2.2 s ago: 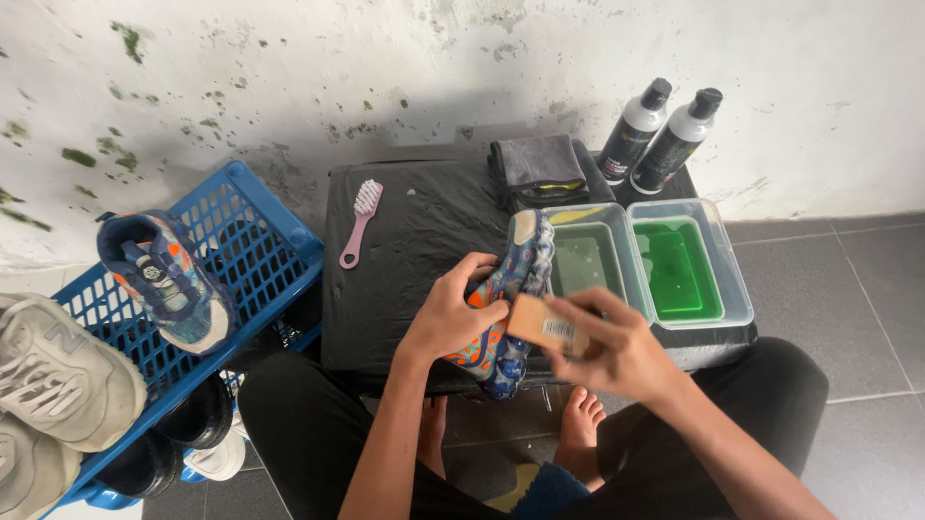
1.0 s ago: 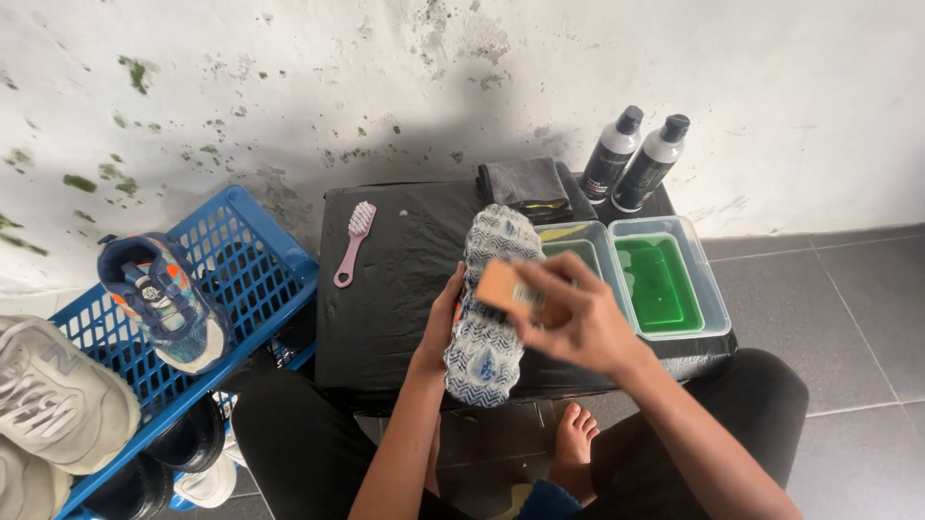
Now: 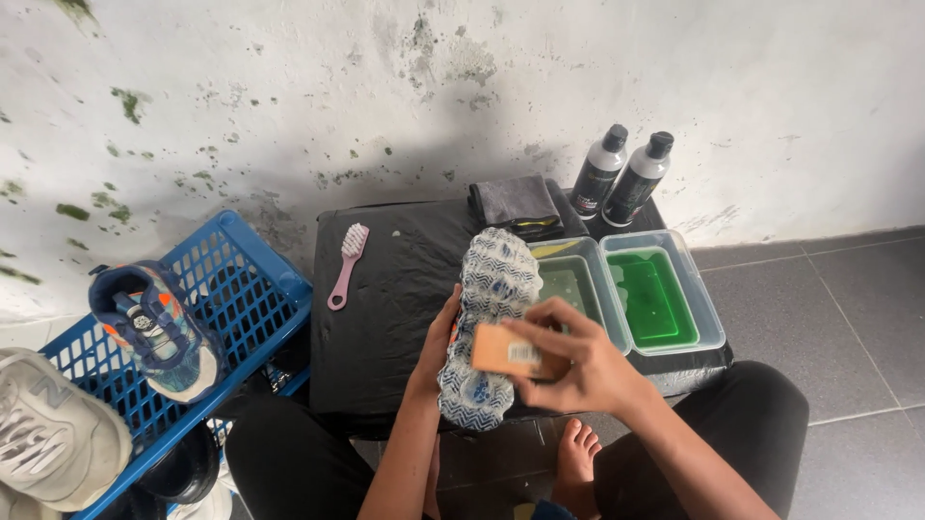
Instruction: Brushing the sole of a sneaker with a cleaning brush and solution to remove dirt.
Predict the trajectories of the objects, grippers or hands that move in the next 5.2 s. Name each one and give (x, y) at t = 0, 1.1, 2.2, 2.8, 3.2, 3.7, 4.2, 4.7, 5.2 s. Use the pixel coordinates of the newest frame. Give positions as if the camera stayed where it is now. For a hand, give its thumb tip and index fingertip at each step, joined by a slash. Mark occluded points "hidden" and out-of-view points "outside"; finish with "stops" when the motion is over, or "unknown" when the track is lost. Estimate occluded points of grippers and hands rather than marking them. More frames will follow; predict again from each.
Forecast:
blue and orange sneaker: (488, 328) (488, 327) (494, 336) (497, 335) (504, 339) (508, 342) (498, 325) (496, 318) (490, 317)
wooden block cleaning brush: (516, 351) (540, 290) (549, 285) (556, 261) (555, 252) (552, 270) (517, 342) (506, 368) (519, 359)
left hand: (478, 298)/(486, 264) (482, 279)/(492, 267) (479, 294)/(494, 278) (484, 290)/(490, 273) (492, 296)/(496, 278) (490, 300)/(497, 284) (477, 283)/(493, 273) (467, 276)/(479, 269) (463, 268)/(472, 262)
right hand: (510, 376)/(506, 319) (526, 322)/(537, 275) (540, 295)/(554, 250) (533, 289)/(552, 249) (534, 278)/(549, 241) (529, 304)/(544, 257) (508, 373)/(505, 319) (505, 385)/(498, 330) (519, 367)/(522, 313)

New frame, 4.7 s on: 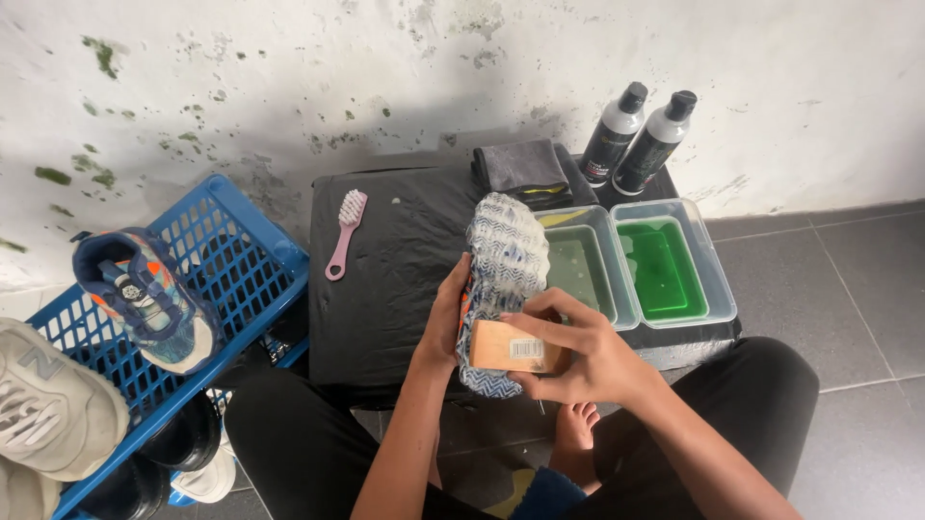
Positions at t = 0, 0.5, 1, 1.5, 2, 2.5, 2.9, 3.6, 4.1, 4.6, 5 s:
blue and orange sneaker: (503, 295) (498, 294) (503, 301) (510, 308) (518, 322) (524, 335) (524, 339) (479, 302) (493, 315) (501, 320) (493, 311)
wooden block cleaning brush: (516, 348) (529, 339) (571, 274) (585, 257) (587, 265) (581, 271) (583, 270) (595, 253) (550, 300) (592, 262) (574, 270)
left hand: (474, 251)/(485, 244) (472, 242)/(478, 236) (477, 254)/(491, 240) (492, 268)/(492, 250) (506, 279)/(507, 265) (508, 291)/(527, 287) (512, 293)/(529, 290) (481, 301)/(503, 298) (496, 311)/(522, 312) (490, 312)/(518, 315) (481, 320)/(522, 308)
right hand: (514, 366)/(508, 309) (529, 347)/(532, 290) (564, 289)/(579, 243) (570, 286)/(587, 241) (564, 297)/(583, 248) (560, 296)/(576, 246) (562, 297)/(580, 246) (589, 266)/(599, 226) (545, 313)/(569, 256) (587, 266)/(595, 224) (569, 277)/(582, 228)

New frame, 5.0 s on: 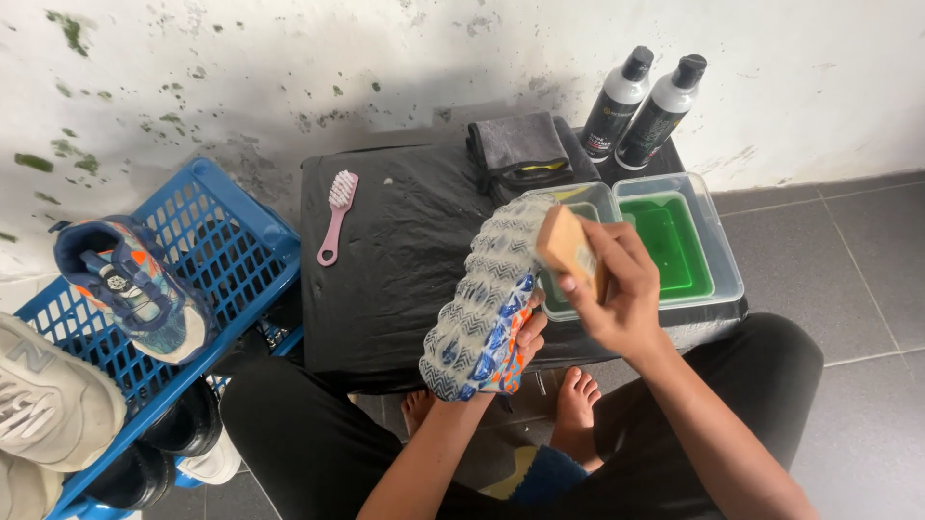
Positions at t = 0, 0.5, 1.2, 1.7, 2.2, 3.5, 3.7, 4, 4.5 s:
blue and orange sneaker: (488, 299) (485, 285) (481, 277) (476, 272) (473, 271) (494, 284) (496, 286) (500, 285) (498, 297)
wooden block cleaning brush: (571, 254) (559, 243) (518, 301) (519, 302) (527, 285) (504, 312) (515, 291) (522, 289) (525, 256)
left hand: (476, 309)/(518, 295) (471, 291)/(506, 275) (443, 317)/(465, 302) (436, 320)/(459, 302) (451, 276)/(478, 251) (461, 250)/(463, 230) (467, 248)/(466, 230) (469, 251)/(490, 241) (474, 247)/(477, 234)
right hand: (566, 261)/(580, 210) (551, 264)/(565, 216) (510, 309)/(521, 254) (516, 309)/(526, 254) (527, 299)/(534, 245) (496, 331)/(505, 278) (503, 313)/(518, 263) (503, 321)/(518, 272) (503, 278)/(522, 229)

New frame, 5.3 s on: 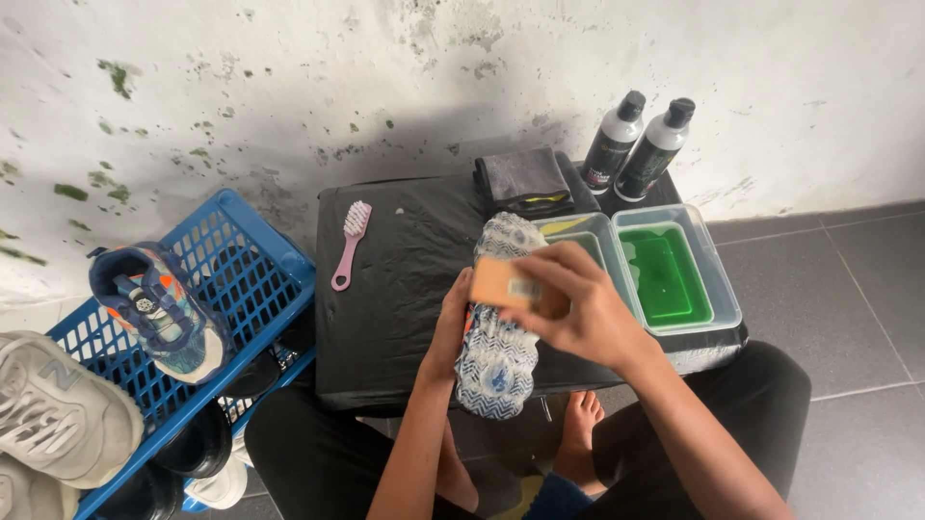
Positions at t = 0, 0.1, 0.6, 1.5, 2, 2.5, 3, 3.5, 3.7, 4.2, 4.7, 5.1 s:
wooden block cleaning brush: (517, 287) (508, 294) (504, 298) (508, 303) (533, 248) (538, 251) (535, 254) (533, 258) (563, 224) (570, 225) (561, 238) (565, 236)
left hand: (475, 270)/(493, 259) (475, 268)/(489, 251) (471, 267)/(477, 254) (472, 267)/(486, 271) (472, 272)/(497, 281) (488, 268)/(490, 251) (490, 271)/(492, 253) (495, 279)/(502, 260) (494, 286)/(506, 271) (492, 286)/(509, 272) (499, 275)/(497, 260) (500, 271)/(494, 252)
right hand: (502, 317)/(511, 266) (502, 306)/(511, 257) (498, 310)/(507, 258) (501, 317)/(507, 264) (520, 273)/(535, 223) (517, 292)/(531, 238) (514, 289)/(529, 233) (519, 278)/(534, 223) (547, 242)/(572, 205) (550, 237)/(573, 208) (535, 270)/(554, 224) (537, 266)/(560, 222)

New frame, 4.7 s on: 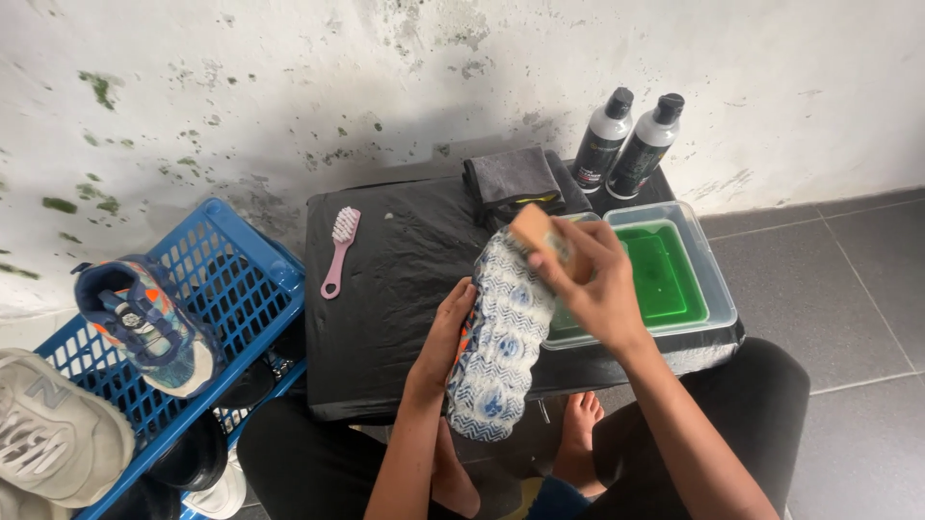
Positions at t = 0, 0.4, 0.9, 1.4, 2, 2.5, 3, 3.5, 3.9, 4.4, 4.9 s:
wooden block cleaning brush: (549, 243) (553, 240) (543, 256) (531, 269) (539, 245) (535, 255) (527, 254) (525, 259) (519, 255) (514, 269) (528, 239)
left hand: (488, 281)/(488, 265) (489, 278)/(485, 258) (470, 278)/(489, 277) (476, 281)/(488, 264) (485, 275)/(488, 258) (479, 273)/(479, 258) (477, 272)/(479, 257) (476, 265)/(481, 256) (475, 264)/(477, 254) (467, 270)/(477, 262) (478, 271)/(480, 258)
right hand: (524, 275)/(543, 229) (526, 271)/(548, 227) (518, 280)/(539, 231) (517, 285)/(535, 234) (525, 265)/(545, 222) (511, 278)/(530, 229) (515, 277)/(537, 230) (507, 293)/(523, 240) (507, 288)/(514, 235) (511, 280)/(518, 230) (515, 264)/(533, 217)

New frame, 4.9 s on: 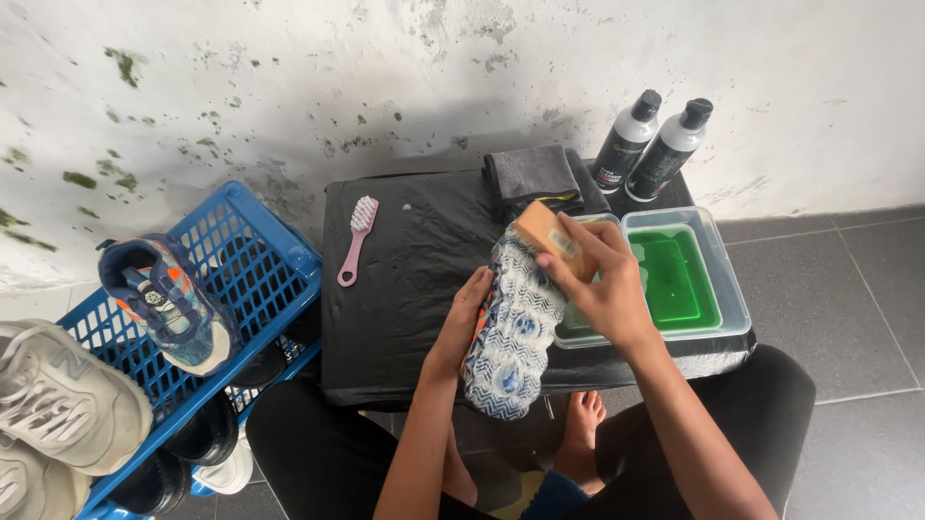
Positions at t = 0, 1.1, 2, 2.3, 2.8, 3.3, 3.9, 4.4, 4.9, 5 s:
blue and orange sneaker: (515, 321) (514, 327) (515, 318) (511, 314) (506, 296) (507, 301) (502, 293) stops
wooden block cleaning brush: (556, 241) (551, 259) (566, 250) (534, 292) (543, 278) (558, 259) (546, 275) (536, 294) (538, 299) (520, 320)
left hand: (503, 270)/(502, 257) (502, 277)/(514, 267) (500, 270)/(501, 256) (495, 270)/(496, 251) (475, 263)/(478, 247) stops
right hand: (541, 265)/(562, 219) (544, 273)/(561, 224) (552, 271)/(573, 227) (533, 308)/(535, 251) (540, 301)/(549, 246) (544, 293)/(557, 240) (539, 296)/(544, 251) (536, 322)/(532, 279) (530, 334)/(521, 295) (518, 352)/(507, 315)

